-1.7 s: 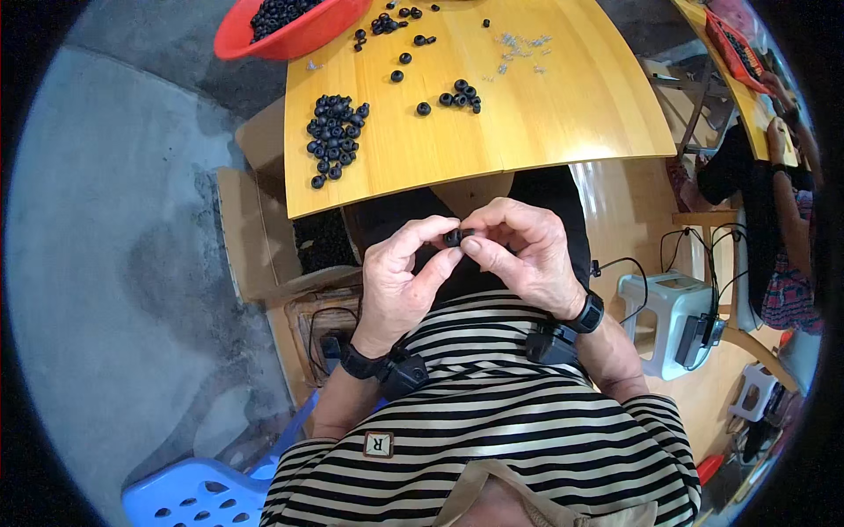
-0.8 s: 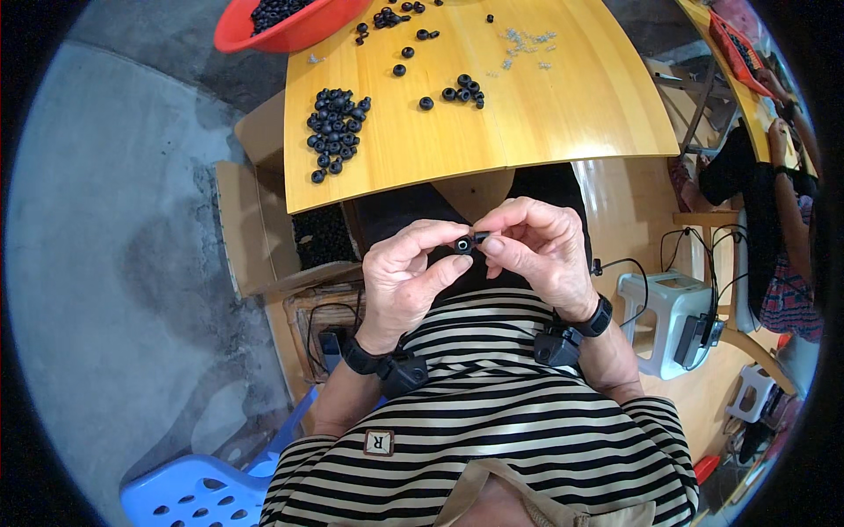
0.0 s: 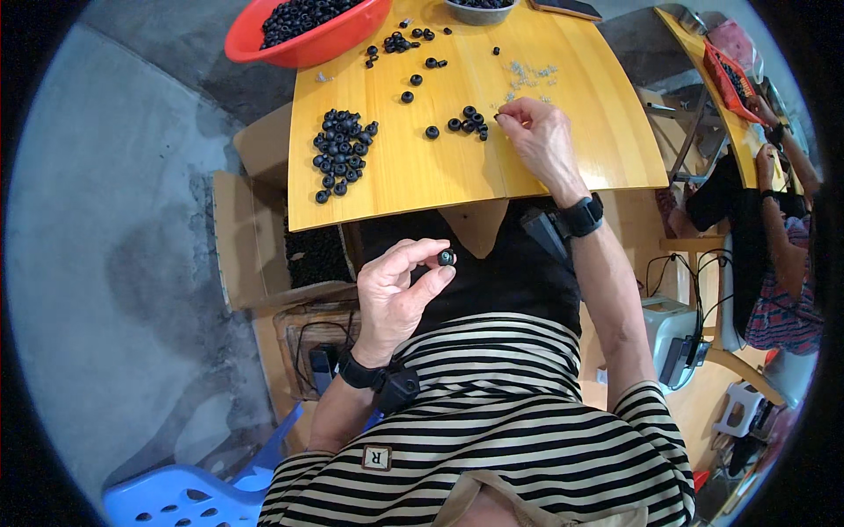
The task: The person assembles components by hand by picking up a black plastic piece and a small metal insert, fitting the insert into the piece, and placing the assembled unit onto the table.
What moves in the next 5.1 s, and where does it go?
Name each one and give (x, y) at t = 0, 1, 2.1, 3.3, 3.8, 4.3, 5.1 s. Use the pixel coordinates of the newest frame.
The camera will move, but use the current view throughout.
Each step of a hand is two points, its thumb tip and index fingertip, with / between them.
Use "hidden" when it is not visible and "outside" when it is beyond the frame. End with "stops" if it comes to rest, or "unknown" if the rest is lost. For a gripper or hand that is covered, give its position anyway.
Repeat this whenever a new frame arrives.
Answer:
round black plastic shell: (447, 257) (452, 257) (467, 276) (463, 266) (464, 268) stops
small black plastic plunger: (483, 136) hidden (484, 254) (493, 253) (481, 268) stops
small metal spring: (446, 256) (452, 257) (467, 275) (463, 266) (465, 268) (470, 269) hidden
left hand: (448, 274)/(447, 245) (453, 272)/(452, 243) (469, 292)/(470, 257) (463, 287)/(461, 255) (468, 292)/(464, 255) (473, 293)/(470, 258) (473, 294)/(474, 256)
right hand: (503, 115)/(504, 112) (485, 138)/(496, 135) (491, 257)/(482, 243) (498, 259)/(496, 241) (490, 274)/(485, 256) (487, 274)/(486, 261) (484, 281)/(487, 267)

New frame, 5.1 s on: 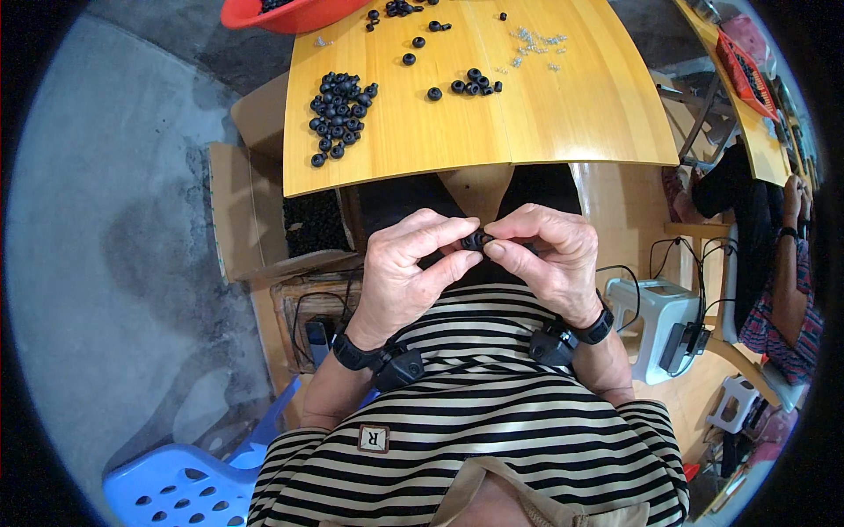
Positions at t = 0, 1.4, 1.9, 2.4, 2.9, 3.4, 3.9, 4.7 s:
round black plastic shell: (472, 240) (479, 240) (476, 241) (473, 243) (498, 253) hidden hidden hidden
small black plastic plunger: (485, 240) (487, 241) (484, 242) (479, 244) (501, 256) hidden hidden hidden
left hand: (476, 264)/(477, 222) (476, 259)/(476, 225) (475, 259)/(475, 227) (472, 257)/(472, 227) (491, 271)/(501, 241) (484, 261)/(489, 235) (486, 261)/(487, 238) (492, 276)/(497, 251)
right hand: (488, 250)/(491, 235) (493, 249)/(498, 239) (491, 248)/(495, 238) (483, 254)/(488, 243) (505, 259)/(497, 257) (487, 250)/(495, 255) (478, 250)/(491, 254) (481, 269)/(483, 262)

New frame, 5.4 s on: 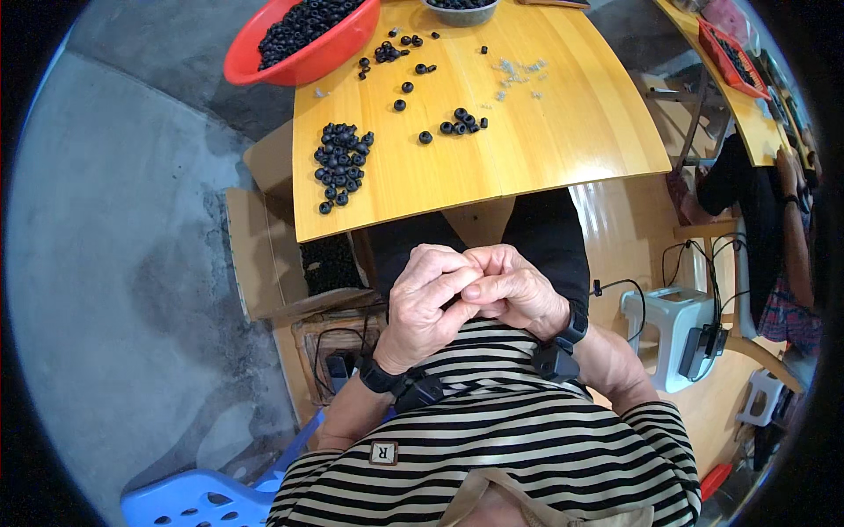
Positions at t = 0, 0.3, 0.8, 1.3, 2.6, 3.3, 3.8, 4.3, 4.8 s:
round black plastic shell: (425, 137) (425, 137) (425, 137) (425, 137) (442, 234) (451, 246) (443, 235) stops
left hand: (483, 293)/(480, 271) (472, 284)/(466, 262) (315, 204)/(302, 194) (325, 190)/(314, 184) (444, 246)/(435, 214) (457, 261)/(448, 232) (445, 249)/(437, 225) stops
right hand: (464, 288)/(475, 285) (468, 272)/(472, 284) (480, 219)/(472, 235) (480, 193)/(476, 208) (453, 220)/(445, 231) (462, 226)/(455, 253) (450, 221)/(452, 251) (495, 106)/(495, 102) (490, 143)/(493, 153)

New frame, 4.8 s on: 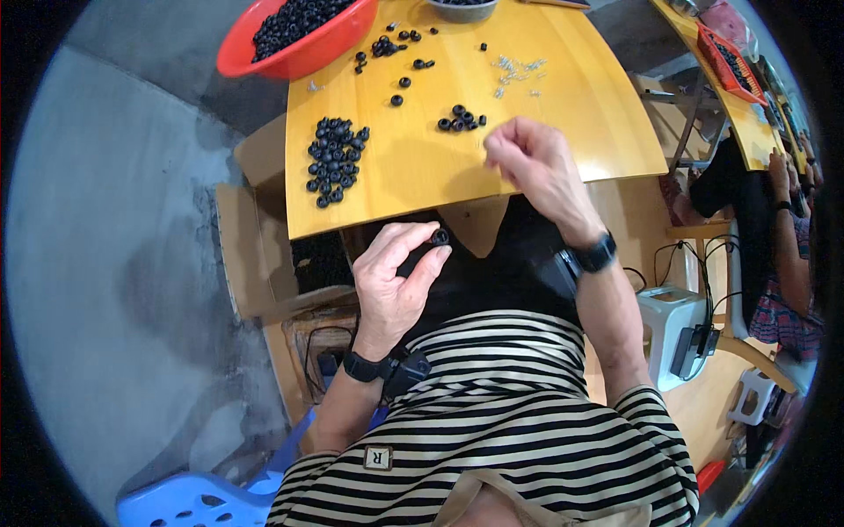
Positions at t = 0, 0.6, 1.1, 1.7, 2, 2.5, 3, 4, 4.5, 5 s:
round black plastic shell: (439, 237) (459, 252) (463, 254) (456, 252) (450, 247) (440, 239) (441, 242) (473, 269) (475, 272) (469, 261)
small black plastic plunger: (471, 125) (471, 125) (471, 125) (471, 125) (471, 125) (472, 126) (475, 126) (483, 239) (482, 236) (488, 242)
small metal spring: hidden (467, 252) hidden hidden hidden (441, 240) (443, 241) (475, 268) (477, 271) (472, 261)
left hand: (443, 250)/(437, 225) (456, 260)/(454, 235) (465, 266)/(461, 241) (466, 264)/(458, 236) (455, 252)/(448, 228) (443, 254)/(436, 230) (445, 254)/(436, 232) (472, 283)/(469, 250) (476, 286)/(476, 257) (470, 277)/(467, 245)
right hand: (490, 140)/(493, 151) (471, 249)/(477, 250) (471, 241)/(475, 246) (458, 242)/(461, 259) (450, 231)/(454, 255) (482, 133)/(476, 123) (480, 132)/(483, 127) (498, 237)/(482, 227) (488, 233)/(480, 227) (497, 245)/(486, 228)

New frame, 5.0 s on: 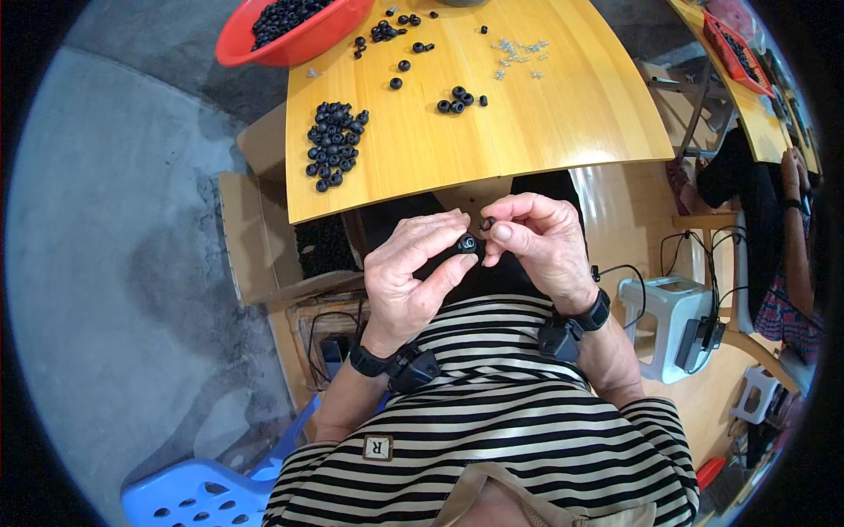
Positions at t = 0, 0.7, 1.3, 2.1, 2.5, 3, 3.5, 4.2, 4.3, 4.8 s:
small black plastic plunger: (487, 224) (485, 233) (479, 240) (475, 242) (474, 243) (479, 244) (486, 249) hidden hidden hidden
left hand: (469, 260)/(466, 227) (470, 256)/(463, 228) (471, 256)/(464, 231) (466, 255)/(462, 225) (467, 256)/(466, 229) (470, 253)/(467, 227) (478, 260)/(479, 234) (482, 265)/(483, 239) (485, 270)/(486, 246) (491, 274)/(490, 254)
right hand: (496, 227)/(485, 211) (496, 236)/(486, 220) (487, 246)/(482, 228) (484, 251)/(479, 236) (480, 252)/(482, 239) (485, 251)/(488, 239) (489, 249)/(488, 241) (479, 250)/(482, 262) (481, 257)/(484, 267) (478, 269)/(472, 268)

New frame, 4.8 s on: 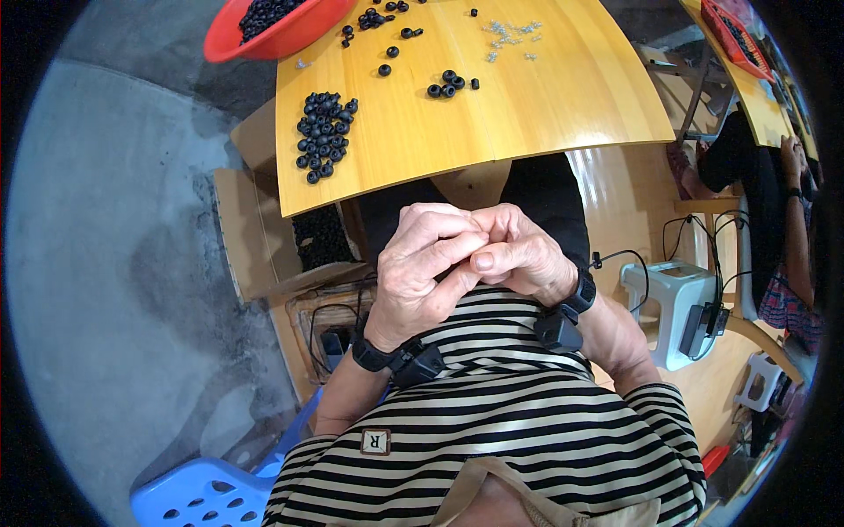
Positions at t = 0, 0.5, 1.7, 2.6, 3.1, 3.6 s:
round black plastic shell: (448, 90) (448, 90) (448, 90) (447, 91) (456, 159) (452, 211)
left hand: (487, 262)/(484, 241) (485, 261)/(484, 238) (328, 161)/(312, 154) (332, 163)/(305, 150) (431, 208)/(418, 180) (455, 226)/(452, 199)
right hand: (472, 258)/(467, 257) (474, 250)/(463, 247) (485, 155)/(478, 169) (458, 101)/(452, 82) (470, 152)/(457, 151) (472, 200)/(459, 205)

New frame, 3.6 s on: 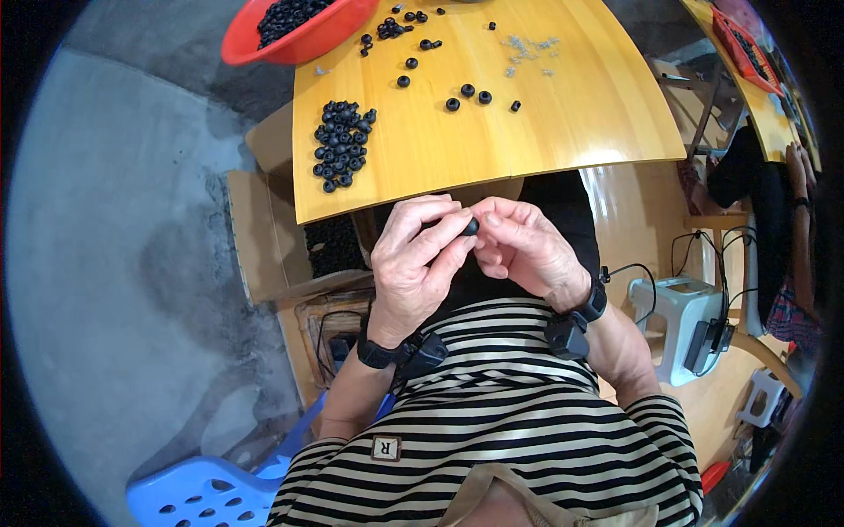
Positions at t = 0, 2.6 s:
small metal spring: (510, 72) (551, 133)
right hand: (489, 216)/(475, 220) (560, 135)/(543, 130)

